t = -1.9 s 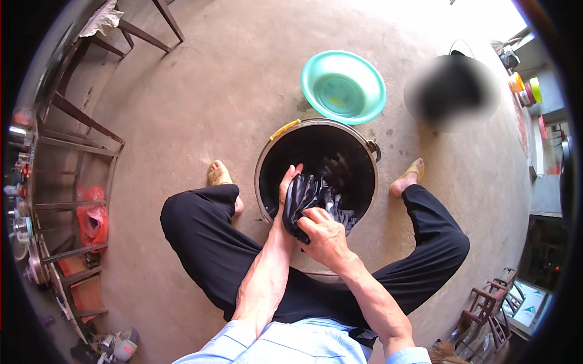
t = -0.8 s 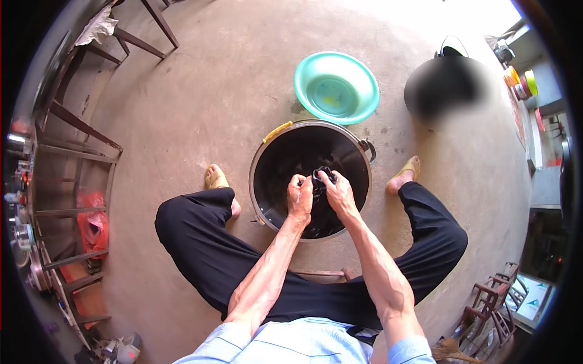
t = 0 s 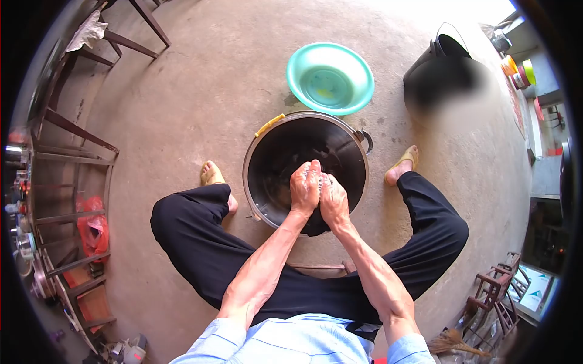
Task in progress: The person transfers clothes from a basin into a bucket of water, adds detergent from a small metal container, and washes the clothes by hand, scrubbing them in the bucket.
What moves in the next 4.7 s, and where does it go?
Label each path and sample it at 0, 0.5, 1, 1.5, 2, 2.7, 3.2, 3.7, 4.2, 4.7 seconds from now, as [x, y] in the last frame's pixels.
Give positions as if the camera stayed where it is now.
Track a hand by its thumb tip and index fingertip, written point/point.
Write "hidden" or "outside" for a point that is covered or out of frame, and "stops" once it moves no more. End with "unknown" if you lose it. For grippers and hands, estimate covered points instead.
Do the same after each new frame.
wet black garment: [318, 207] [310, 169] [309, 176] [317, 168] [311, 172] [307, 193] [310, 181] [309, 180] [299, 182] [310, 204]
left hand: [317, 161]/[316, 178] [283, 146]/[290, 139] [305, 167]/[298, 157] [304, 173]/[300, 167] [310, 176]/[306, 144] [295, 170]/[314, 179] [285, 169]/[304, 164] [282, 168]/[311, 173] [287, 178]/[305, 178] [297, 182]/[310, 181]
right hand: [321, 178]/[319, 182] [322, 166]/[321, 157] [318, 191]/[319, 162] [309, 188]/[310, 176] [311, 183]/[306, 138] [291, 214]/[306, 209] [323, 171]/[326, 156] [317, 184]/[323, 178] [289, 188]/[302, 192] [301, 175]/[309, 177]

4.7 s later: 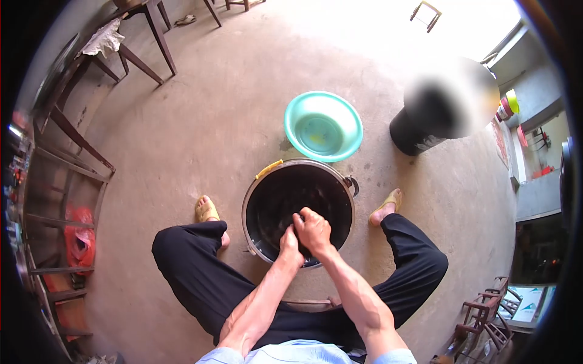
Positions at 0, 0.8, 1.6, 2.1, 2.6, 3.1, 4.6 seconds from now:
wet black garment: [302, 242] [302, 228] [300, 224] [300, 230] [295, 230] [300, 218] [297, 212]
left hand: [290, 222]/[302, 221] [290, 220]/[301, 216] [287, 210]/[298, 211] [292, 219]/[303, 216] [287, 218]/[303, 215] [286, 220]/[299, 220] [291, 216]/[277, 211]
right hand: [295, 216]/[302, 218] [303, 209]/[310, 214] [308, 213]/[308, 220] [296, 207]/[301, 210] [293, 210]/[300, 214] [289, 220]/[296, 220] [301, 228]/[300, 223]

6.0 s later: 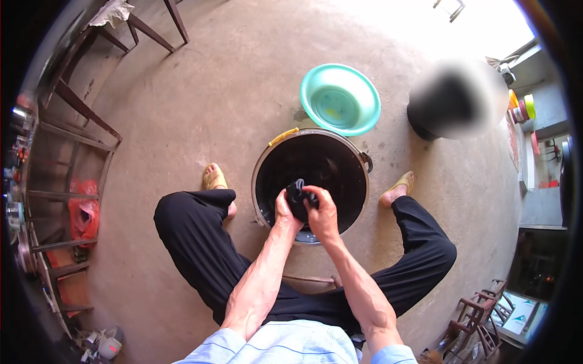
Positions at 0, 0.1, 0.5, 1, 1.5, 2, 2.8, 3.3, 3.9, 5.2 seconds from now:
wet black garment: [299, 198] [295, 202] [310, 201] [307, 201] [307, 186] [305, 192] [302, 205] [306, 201] [308, 209] [308, 195]
left hand: [283, 186]/[298, 183] [283, 182]/[303, 192] [298, 191]/[305, 193] [293, 195]/[302, 197] [300, 190]/[290, 191] [292, 175]/[309, 182] [291, 185]/[309, 192] [294, 191]/[303, 193] [295, 187]/[299, 198] [290, 181]/[306, 181]
right hand: [306, 201]/[306, 189] [295, 217]/[295, 206] [316, 185]/[322, 187] [297, 199]/[305, 198] [311, 206]/[309, 197] [314, 206]/[305, 188] [303, 206]/[305, 195] [303, 184]/[310, 186] [312, 214]/[310, 201] [307, 174]/[316, 168]

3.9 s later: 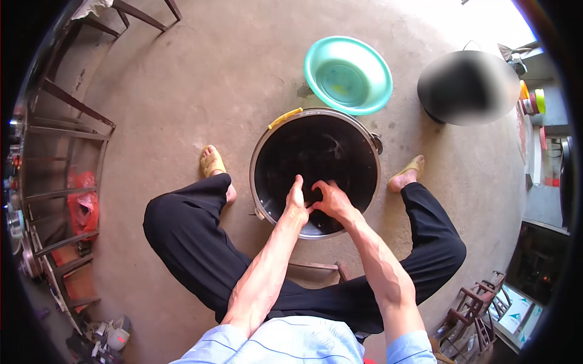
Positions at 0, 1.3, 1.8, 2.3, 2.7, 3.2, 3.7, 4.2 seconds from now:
wet black garment: [312, 197] [312, 183] [337, 175] [318, 183] [335, 164] [313, 188] [320, 174] [310, 170]
left hand: [298, 173]/[303, 183] [293, 168]/[311, 166] [296, 170]/[305, 180] [308, 172]/[314, 173] [357, 181]/[349, 182] [297, 158]/[310, 167] [312, 168]/[314, 170] [301, 184]/[292, 178]
right hand: [317, 203]/[315, 188] [312, 160]/[322, 152] [330, 184]/[333, 170] [323, 170]/[327, 172] [383, 171]/[346, 165] [316, 200]/[318, 188] [327, 171]/[335, 169] [309, 199]/[313, 185]

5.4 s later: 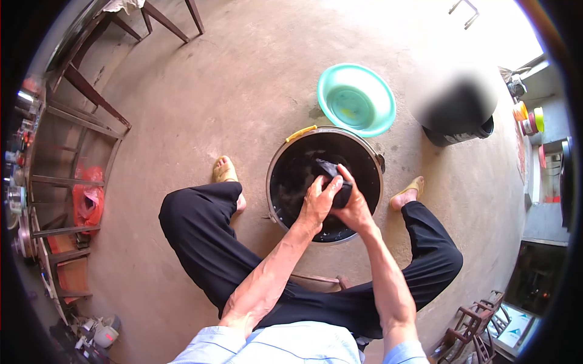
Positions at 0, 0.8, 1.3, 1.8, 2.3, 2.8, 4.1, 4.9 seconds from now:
wet black garment: [335, 185] [318, 197] [318, 199] [319, 193] [341, 172] [322, 177] [333, 210] [334, 205]
left hand: [337, 179]/[337, 177] [313, 192]/[327, 193] [298, 180]/[326, 188] [303, 192]/[320, 194] [324, 160]/[325, 152] [315, 189]/[306, 174] [307, 213]/[302, 196] [299, 204]/[297, 187]
right hand: [323, 211]/[339, 168] [316, 185]/[329, 186] [321, 210]/[325, 201] [310, 193]/[322, 195] [348, 194]/[349, 169] [320, 202]/[322, 202] [358, 213]/[369, 194] [359, 220]/[367, 215]

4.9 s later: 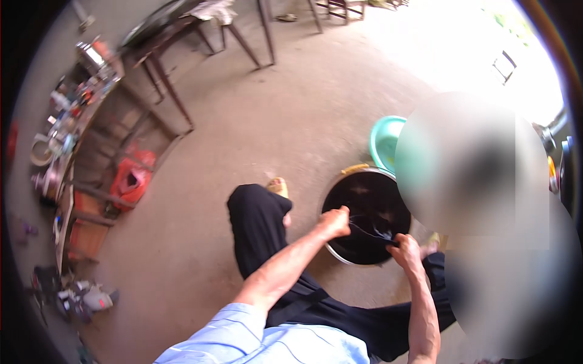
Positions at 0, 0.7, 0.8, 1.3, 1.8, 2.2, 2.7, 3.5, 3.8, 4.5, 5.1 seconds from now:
wet black garment: [371, 232] [376, 221] [372, 227] [361, 220] [364, 226] [362, 219] [360, 221] [359, 224] [362, 224] [358, 217] [359, 222]
left hand: [342, 226]/[343, 213] [362, 216]/[368, 222] [351, 217]/[358, 231] [355, 224]/[363, 224] [353, 208]/[369, 222] [352, 216]/[362, 215] [346, 215]/[360, 223] [348, 213]/[362, 226] [355, 216]/[365, 215] [349, 215]/[358, 219] [355, 226]/[349, 232]
right hand: [390, 248]/[397, 245] [381, 217]/[383, 208] [374, 223]/[373, 208] [364, 214]/[369, 217] [347, 245]/[356, 245] [372, 211]/[378, 213] [336, 239]/[344, 238] [339, 244]/[346, 243] [369, 204]/[375, 206] [355, 215]/[360, 218] [355, 234]/[358, 231]

